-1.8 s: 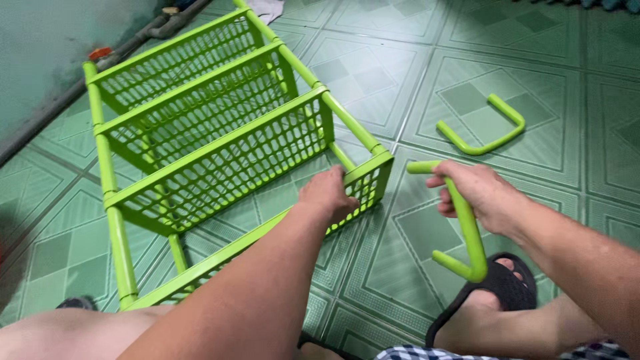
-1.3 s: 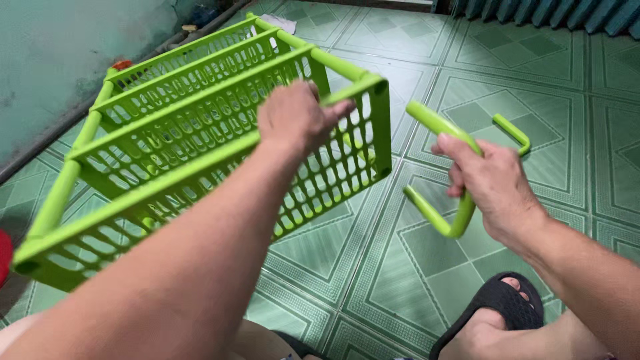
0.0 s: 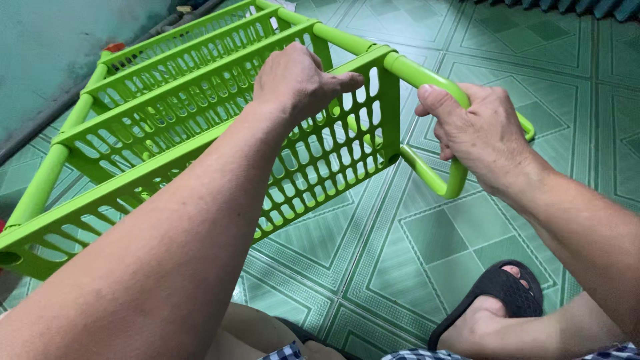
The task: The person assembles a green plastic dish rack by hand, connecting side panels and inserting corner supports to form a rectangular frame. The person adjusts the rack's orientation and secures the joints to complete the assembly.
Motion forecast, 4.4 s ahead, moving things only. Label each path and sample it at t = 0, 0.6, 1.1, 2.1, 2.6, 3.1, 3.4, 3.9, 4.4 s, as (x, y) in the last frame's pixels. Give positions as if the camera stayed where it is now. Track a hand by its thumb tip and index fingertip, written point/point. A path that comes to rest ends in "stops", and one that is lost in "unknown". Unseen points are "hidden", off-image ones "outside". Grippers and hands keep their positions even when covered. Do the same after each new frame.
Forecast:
green plastic tiered rack: (210, 125) (223, 129) (221, 131) (222, 135) (222, 135) (221, 138) (214, 131) (205, 124) (212, 119)
green U-shaped handle: (461, 150) (463, 160) (454, 177) (453, 166) (453, 181) (436, 136) (439, 131) (480, 118) (493, 133)
left hand: (362, 85)/(323, 94) (397, 70)/(353, 83) (419, 90)/(384, 109) (404, 82)/(369, 103) (403, 81)/(367, 104) (397, 82)/(365, 105) (397, 74)/(367, 99) (384, 16)/(375, 39) (396, 24)/(380, 54)
right hand: (424, 92)/(420, 119) (422, 104)/(421, 128) (404, 131)/(407, 150) (404, 133)/(414, 135) (405, 128)/(407, 140) (406, 136)/(421, 141) (406, 129)/(415, 136) (452, 143)/(440, 151) (448, 139)/(446, 148)

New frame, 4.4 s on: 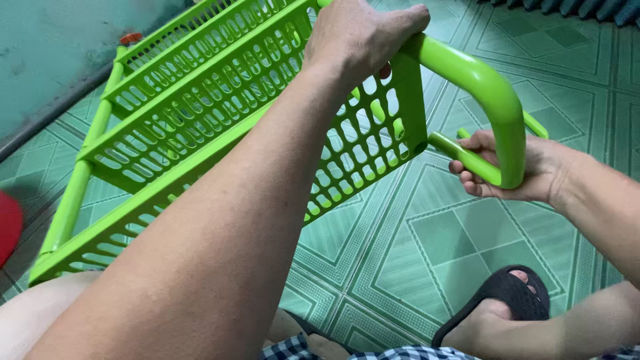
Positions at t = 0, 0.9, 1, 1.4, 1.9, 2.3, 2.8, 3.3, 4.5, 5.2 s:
green plastic tiered rack: (225, 110) (237, 117) (238, 116) (238, 112) (239, 109) (250, 109) (268, 108) (271, 101) (270, 146) (261, 136)
green U-shaped handle: (510, 135) (532, 143) (527, 143) (523, 140) (529, 146) (523, 152) (510, 146) (488, 143) (447, 275) (450, 269)
left hand: (419, 19)/(399, 50) (439, 27)/(415, 60) (440, 25)/(415, 60) (443, 14)/(423, 45) outside/(432, 18) (416, 12)/(411, 54) (426, 12)/(404, 59) (419, 24)/(384, 66) (394, 219)/(395, 202) (383, 212)/(391, 207)
right hand: (463, 140)/(459, 149) (446, 163)/(434, 145) (445, 163)/(433, 146) (441, 154)/(443, 149) (448, 141)/(441, 157) (453, 154)/(437, 172) (460, 132)/(451, 147) (454, 131)/(452, 137) (411, 225)/(421, 238) (415, 224)/(432, 234)

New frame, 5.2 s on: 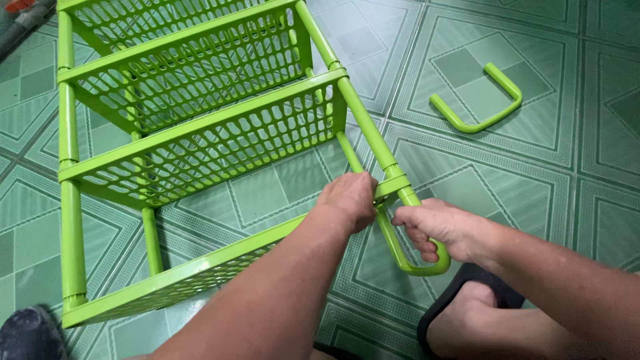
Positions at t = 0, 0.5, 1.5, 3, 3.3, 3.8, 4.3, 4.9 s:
green plastic tiered rack: (210, 135) (217, 136) (166, 106) (152, 124) (141, 125) (152, 135) (175, 125) (185, 127)
green U-shaped handle: (436, 266) (446, 248) (459, 75) (467, 98) (473, 115) (498, 124) (471, 230) (468, 236)
left hand: (361, 209)/(369, 201) (352, 191)/(358, 176) (304, 114)/(340, 126) (304, 126)/(328, 133) (302, 125)/(330, 130) (397, 1)/(369, 1) (379, 144)/(381, 56) (380, 155)/(387, 90)
right hand: (396, 220)/(415, 230) (400, 192)/(416, 196) (443, 4)/(412, 42) (462, 10)/(427, 67) outside outside/(459, 16) (428, 139)/(433, 152) (425, 142)/(417, 161)

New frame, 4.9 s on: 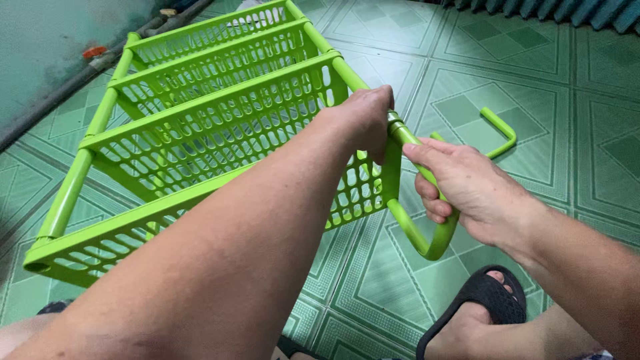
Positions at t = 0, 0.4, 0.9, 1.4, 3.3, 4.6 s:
green plastic tiered rack: (220, 130) (231, 131) (219, 140) (211, 141) (278, 131) (287, 118)
green U-shaped handle: (446, 225) (450, 232) (411, 241) (409, 257) (437, 167) (484, 145)
green U-shaped handle: (500, 150) (500, 150) (500, 150) (500, 150) (500, 150) (364, 273)
left hand: (379, 163)/(386, 110) (382, 122)/(369, 100) (352, 89)/(354, 109) (348, 100)/(346, 112) (280, 210)/(264, 203) (271, 206)/(265, 216)
right hand: (409, 145)/(404, 162) (410, 160)/(400, 170) (379, 187)/(371, 208) (372, 181)/(366, 215) unknown

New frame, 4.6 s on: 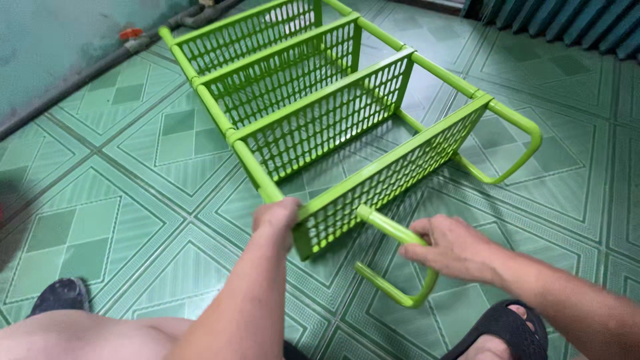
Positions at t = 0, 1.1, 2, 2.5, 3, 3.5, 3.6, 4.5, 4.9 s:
green plastic tiered rack: (320, 115) (352, 77) (350, 71) (354, 74) (357, 68) (356, 66) (354, 63) (388, 34) (364, 38)
green U-shaped handle: (522, 160) (555, 143) (556, 135) (556, 137) (561, 132) (568, 132) (561, 139) (585, 131) (560, 136)
green U-shaped handle: (430, 275) (454, 231) (454, 215) (455, 213) (445, 219) (462, 201) (461, 200) (574, 143) (571, 146)
left hand: (295, 201)/(287, 211) (360, 88)/(370, 105) (372, 69)/(380, 90) (378, 66)/(387, 90) (380, 68)/(391, 93) (377, 59)/(387, 86) (378, 57)/(383, 84) outside (360, 95)/(360, 108)
right hand: (401, 252)/(412, 249) (433, 169)/(430, 177) (445, 147)/(447, 143) (444, 144)/(437, 142) (448, 135)/(438, 154) (437, 140)/(440, 138) (438, 138)/(436, 139) (478, 184)/(447, 184) (462, 184)/(428, 186)

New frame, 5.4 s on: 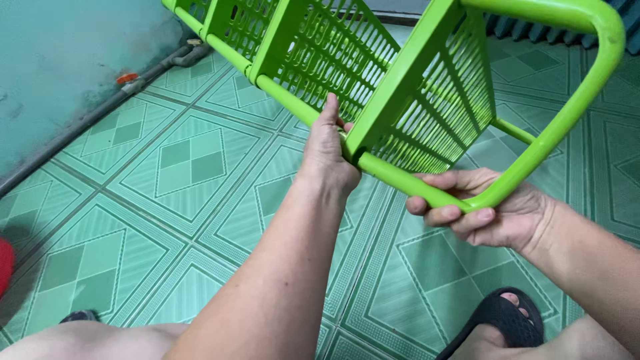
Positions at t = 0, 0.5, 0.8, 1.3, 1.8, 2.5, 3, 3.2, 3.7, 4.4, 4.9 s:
green plastic tiered rack: (335, 60) (332, 62) (330, 64) (328, 62) (324, 65) (280, 55) (288, 60) (296, 59) (278, 53) (279, 98) (265, 91)
green U-shaped handle: (520, 135) (526, 136) (525, 139) (531, 139) (521, 153) (472, 118) (472, 95) (477, 99) (465, 152) hidden hidden
green U-shaped handle: (560, 125) (559, 132) (558, 135) (559, 133) (561, 125) (567, 62) (585, 42) (591, 47) (595, 44) (601, 70) (593, 60)
left hand: (326, 95)/(337, 121) (329, 104)/(338, 129) (330, 106)/(339, 131) (327, 106)/(337, 128) (316, 109)/(336, 134) (337, 98)/(359, 110) (370, 94)/(386, 107) (374, 92)/(392, 107) (399, 95)/(365, 69) (428, 181)/(355, 171) (426, 168)/(355, 159)
right hand: (436, 174)/(407, 185) (437, 183)/(408, 197) (432, 184)/(402, 193) (430, 184)/(400, 193) (436, 185)/(406, 196) (439, 182)/(417, 196) (446, 144)/(452, 128) (438, 138)/(442, 124) (446, 122)/(450, 109) (460, 169)/(464, 149) (453, 164)/(462, 130)

